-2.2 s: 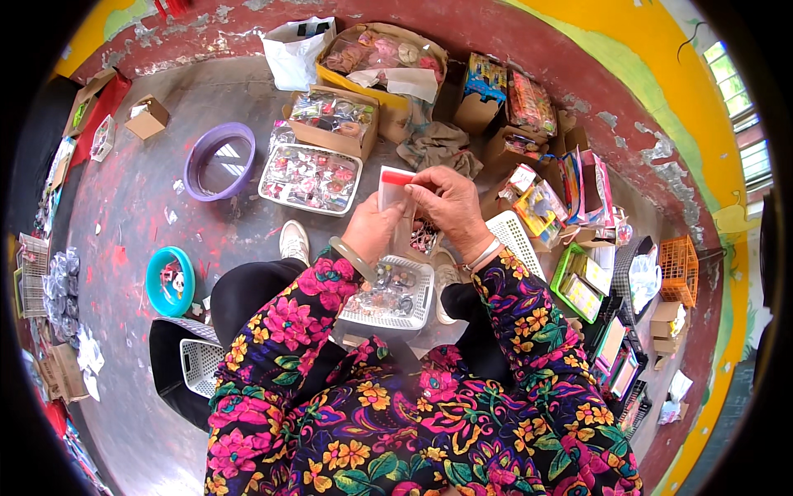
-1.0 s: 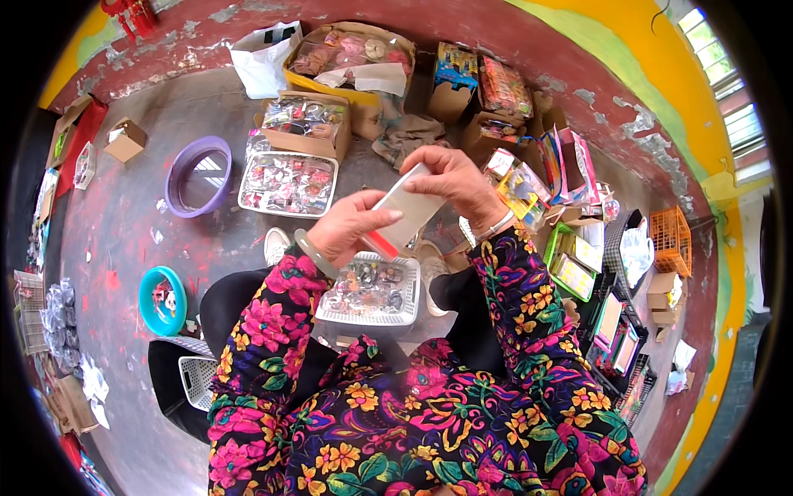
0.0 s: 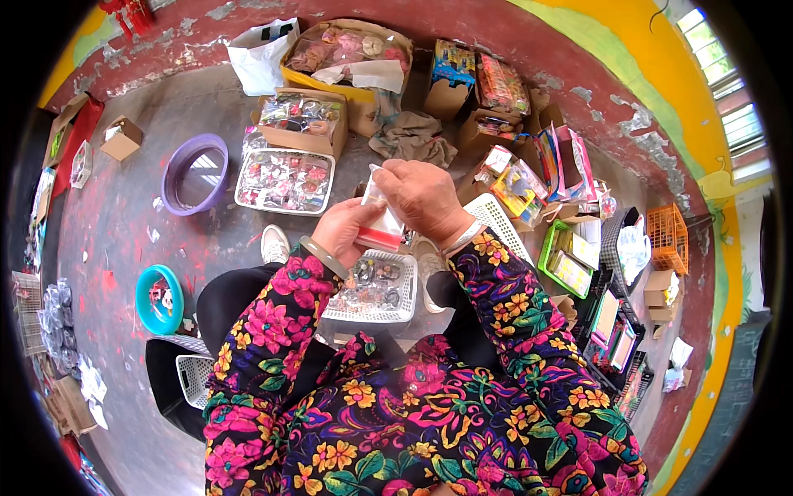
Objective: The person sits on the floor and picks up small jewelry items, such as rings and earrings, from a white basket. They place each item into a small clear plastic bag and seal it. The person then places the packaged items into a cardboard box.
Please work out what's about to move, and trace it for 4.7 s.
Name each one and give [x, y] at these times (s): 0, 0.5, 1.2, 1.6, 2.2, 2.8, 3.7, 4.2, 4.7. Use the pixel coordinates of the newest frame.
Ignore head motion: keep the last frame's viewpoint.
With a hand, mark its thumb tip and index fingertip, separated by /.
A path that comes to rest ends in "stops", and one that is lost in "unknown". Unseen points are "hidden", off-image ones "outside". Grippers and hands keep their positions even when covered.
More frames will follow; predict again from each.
right hand: [388, 186]/[384, 176] [391, 177]/[400, 167] [392, 174]/[399, 161] [387, 183]/[382, 159] [389, 181]/[388, 163] [398, 166]/[401, 165] [394, 172]/[396, 177] [395, 170]/[393, 169] [402, 164]/[398, 163]

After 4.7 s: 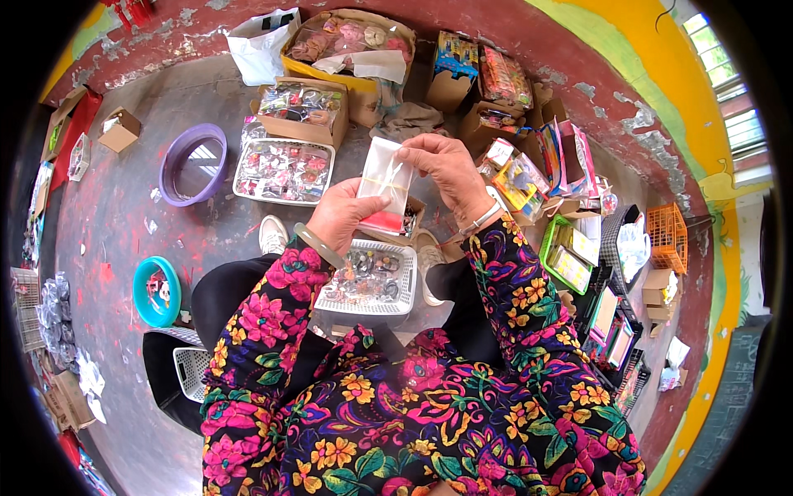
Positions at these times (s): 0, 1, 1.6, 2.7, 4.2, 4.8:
stack of clear plastic bags with red strip: [385, 186] [383, 187] [418, 174] [499, 234] hidden hidden
single small clear plastic bag: hidden [437, 138] hidden [499, 158] [386, 162] [397, 188]
left hand: [385, 196]/[389, 188] [379, 194]/[388, 189] [377, 189]/[377, 184] [382, 188]/[386, 188] [377, 195]/[380, 162] [380, 179]/[381, 179]
right hand: [404, 154]/[400, 153] [461, 118]/[456, 118] [455, 166]/[455, 168] [529, 150]/[514, 150] [401, 152]/[387, 163] [397, 169]/[396, 179]

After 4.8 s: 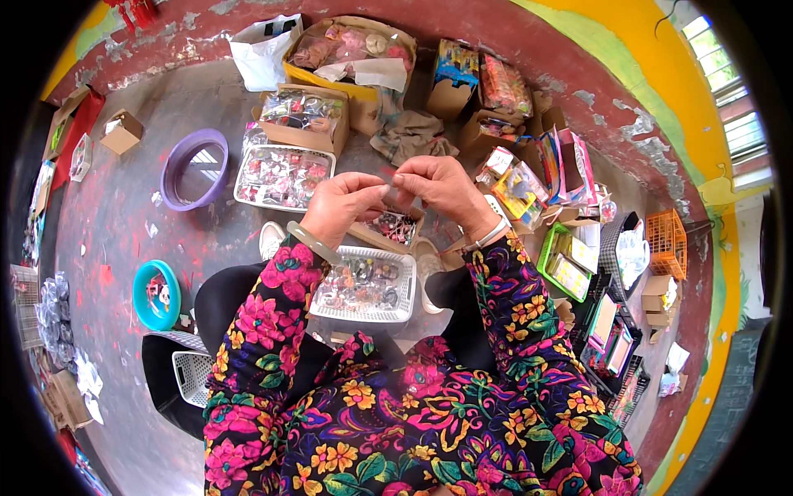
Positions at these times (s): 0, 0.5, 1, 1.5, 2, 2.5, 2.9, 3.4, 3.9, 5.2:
single small clear plastic bag: [398, 197] [392, 195] [382, 195] [377, 166] [397, 166] [387, 183] [391, 192] [395, 206] [397, 213] [401, 216]
left hand: [380, 188]/[382, 188] [377, 192]/[382, 190] [387, 199]/[389, 202] [358, 181]/[360, 168] [385, 205]/[390, 178] [379, 196]/[381, 193] [378, 200]/[386, 194] [381, 208]/[391, 199] [386, 217]/[394, 201] [394, 222]/[393, 200]
right hand: [398, 178]/[396, 188] [397, 176]/[394, 185] [389, 187]/[386, 189] [415, 145]/[404, 169] [413, 156]/[409, 162] [404, 174]/[400, 182] [403, 183]/[399, 186] [399, 197]/[398, 194] [395, 210]/[395, 191] [392, 203]/[407, 204]

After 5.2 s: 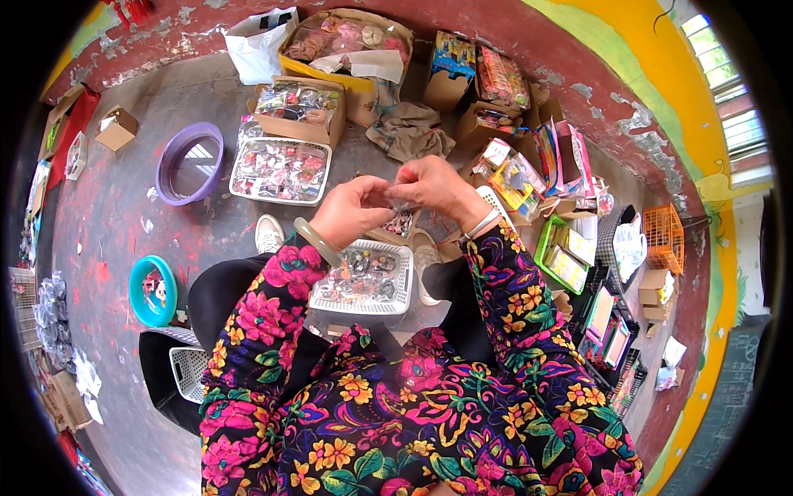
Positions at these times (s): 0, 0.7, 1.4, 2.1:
single small clear plastic bag: [398, 207] [397, 211] [385, 206] [372, 196]
left hand: [391, 213]/[390, 191] [398, 207]/[391, 202] [374, 196]/[373, 191] [358, 185]/[359, 182]
right hand: [390, 193]/[404, 195] [391, 205]/[403, 199] [385, 197]/[392, 194] [374, 184]/[375, 179]

